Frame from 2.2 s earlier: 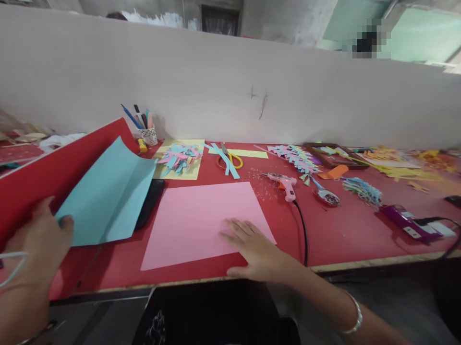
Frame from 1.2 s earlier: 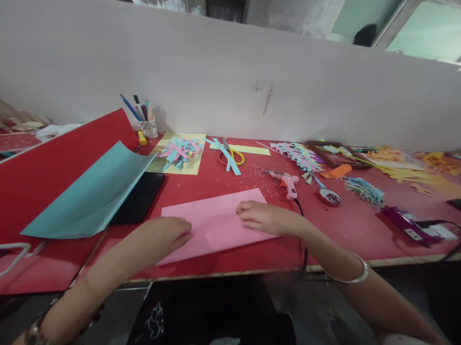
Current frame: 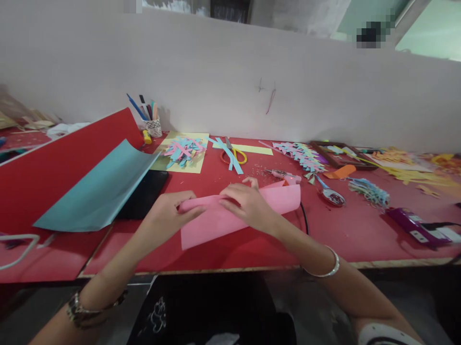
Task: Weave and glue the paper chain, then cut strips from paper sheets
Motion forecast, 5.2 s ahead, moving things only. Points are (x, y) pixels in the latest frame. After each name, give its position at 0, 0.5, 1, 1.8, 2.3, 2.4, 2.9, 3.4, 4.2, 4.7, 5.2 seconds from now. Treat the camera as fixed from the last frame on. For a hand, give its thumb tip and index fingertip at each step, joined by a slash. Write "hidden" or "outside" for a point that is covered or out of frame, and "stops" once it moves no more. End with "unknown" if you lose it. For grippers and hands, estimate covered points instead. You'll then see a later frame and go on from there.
pink paper sheet: (234, 213) (245, 219) (247, 221) (245, 222) (240, 225) (240, 225) (217, 229) (210, 231) (213, 225) (216, 225) (211, 227)
left hand: (205, 206)/(189, 215) (209, 205)/(202, 221) (208, 204)/(198, 223) (208, 206)/(201, 222) (205, 203)/(209, 191) (214, 207)/(208, 210) (182, 211)/(174, 221) (196, 210)/(192, 219) (208, 208)/(206, 210) (213, 232)/(218, 212) (177, 245)/(183, 217)
right hand: (220, 199)/(219, 202) (221, 194)/(225, 204) (222, 196)/(221, 206) (217, 202)/(220, 207) (217, 201)/(223, 210) (213, 204)/(220, 212) (233, 206)/(241, 214) (230, 204)/(235, 211) (218, 206)/(222, 211) stops

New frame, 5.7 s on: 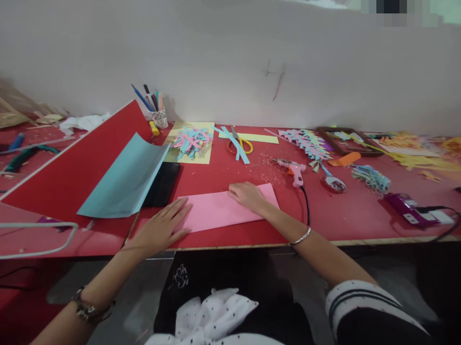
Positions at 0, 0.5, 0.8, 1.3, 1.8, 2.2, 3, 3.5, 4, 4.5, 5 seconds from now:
pink paper sheet: (222, 209) (225, 207) (224, 207) (224, 208) (228, 200) (223, 205) (221, 210) (220, 207) (242, 209) (219, 218) (215, 218)
left hand: (190, 229)/(191, 205) (190, 228)/(190, 204) (189, 229)/(190, 204) (191, 230)/(189, 204) (217, 207)/(224, 208) (228, 180)/(216, 188) (222, 180)/(216, 186) (219, 180)/(211, 190) (162, 181)/(158, 194) (226, 190)/(222, 196) (212, 191)/(210, 201)
right hand: (228, 192)/(231, 196) (184, 248)/(185, 217) (221, 245)/(220, 216) (269, 230)/(273, 213) (237, 206)/(235, 211) (250, 181)/(248, 189) (229, 186)/(233, 192) (226, 183)/(233, 192) (259, 181)/(266, 192) (239, 190)/(240, 197) (262, 191)/(263, 197)

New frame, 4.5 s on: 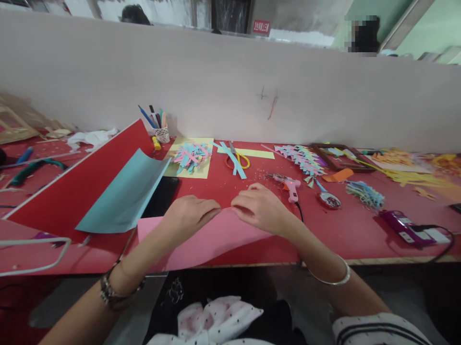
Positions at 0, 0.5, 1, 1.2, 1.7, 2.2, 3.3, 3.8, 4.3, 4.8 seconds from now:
pink paper sheet: (212, 236) (209, 236) (205, 234) (217, 241) (236, 234) (230, 224) (220, 235) (221, 233) (222, 242) (223, 225)
left hand: (220, 208)/(217, 213) (207, 209)/(205, 218) (214, 212)/(211, 217) (220, 211)/(212, 220) (183, 211)/(178, 221) (176, 212)/(176, 218) (179, 243)/(196, 240) (184, 242)/(194, 232) (204, 218)/(215, 212) (214, 232)/(222, 219)
right hand: (232, 208)/(234, 215) (256, 208)/(257, 215) (225, 218)/(227, 223) (223, 217)/(228, 222) (248, 208)/(255, 214) (247, 210)/(250, 213) (242, 265)/(236, 232) (253, 245)/(244, 241) (247, 205)/(249, 210) (232, 239)/(225, 213)

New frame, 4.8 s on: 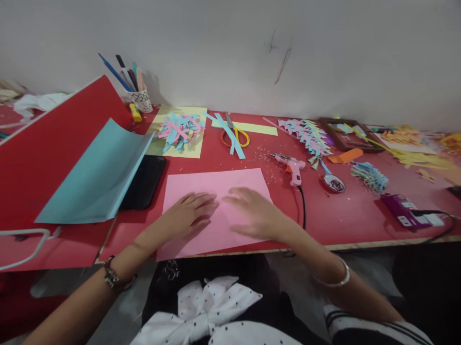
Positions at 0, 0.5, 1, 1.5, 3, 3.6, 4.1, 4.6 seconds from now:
pink paper sheet: (218, 211) (218, 211) (214, 204) (214, 203) (213, 203) (214, 201) (214, 201) (223, 194)
left hand: (209, 219)/(217, 204) (207, 253)/(219, 229) (199, 223)/(209, 223) (194, 213)/(193, 213) (220, 259)/(227, 224) (195, 268)/(210, 228) (194, 269)/(205, 231) (208, 266)/(218, 223)
right hand: (229, 227)/(221, 199) (232, 250)/(228, 236) (239, 231)/(241, 233) (231, 210)/(234, 211) (231, 208)/(231, 211) (232, 208)/(232, 211) (232, 208)/(232, 211) (213, 206)/(215, 208)

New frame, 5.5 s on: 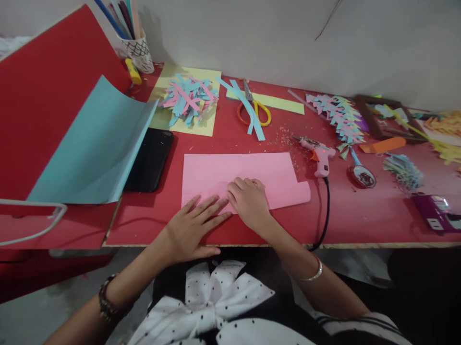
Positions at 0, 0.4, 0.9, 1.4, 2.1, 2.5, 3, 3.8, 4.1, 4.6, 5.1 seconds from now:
pink paper sheet: (239, 182) (240, 183) (240, 183) (242, 182) (225, 185) stops
left hand: (221, 254)/(231, 213) (209, 248)/(221, 212) (170, 242)/(186, 214) (226, 243)/(233, 211) (232, 243)/(234, 211) (232, 253)/(240, 212) (226, 253)/(234, 214) (190, 251)/(202, 214) (189, 249)/(201, 214) (187, 249)/(200, 214) (187, 244)/(197, 214)
right hand: (228, 191)/(227, 193) (228, 191)/(227, 193) (229, 191)/(227, 192) (228, 195)/(231, 193) (246, 195)/(248, 198) (268, 193)/(269, 201) (269, 192)/(268, 200) (236, 213)/(223, 205) (216, 230)/(209, 217) (274, 221)/(266, 214) (297, 226)/(287, 213)

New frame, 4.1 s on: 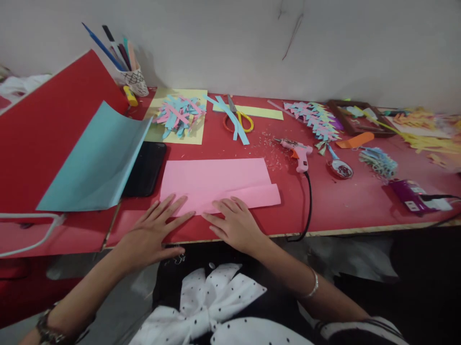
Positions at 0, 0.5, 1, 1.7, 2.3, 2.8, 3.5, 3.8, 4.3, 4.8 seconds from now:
pink paper sheet: (217, 186) (216, 187) (216, 187) (220, 186) (211, 199) (208, 202) (239, 192) (235, 184) (202, 200) (192, 201)
left hand: (185, 248)/(194, 213) (183, 248)/(194, 214) (183, 242)/(192, 214) (226, 199)/(225, 201) (209, 185)/(202, 198) (234, 184)/(223, 190) (147, 163)/(148, 176) (115, 155)/(124, 151) (175, 195)/(180, 165) (190, 189)/(194, 179)
right hand: (209, 227)/(202, 215) (261, 214)/(255, 209) (283, 217)/(274, 207) (241, 196)/(239, 200) (287, 177)/(284, 188) (237, 186)/(243, 192) (280, 178)/(280, 186) (285, 169)/(281, 176) (244, 181)/(245, 185) (235, 182)/(234, 184)

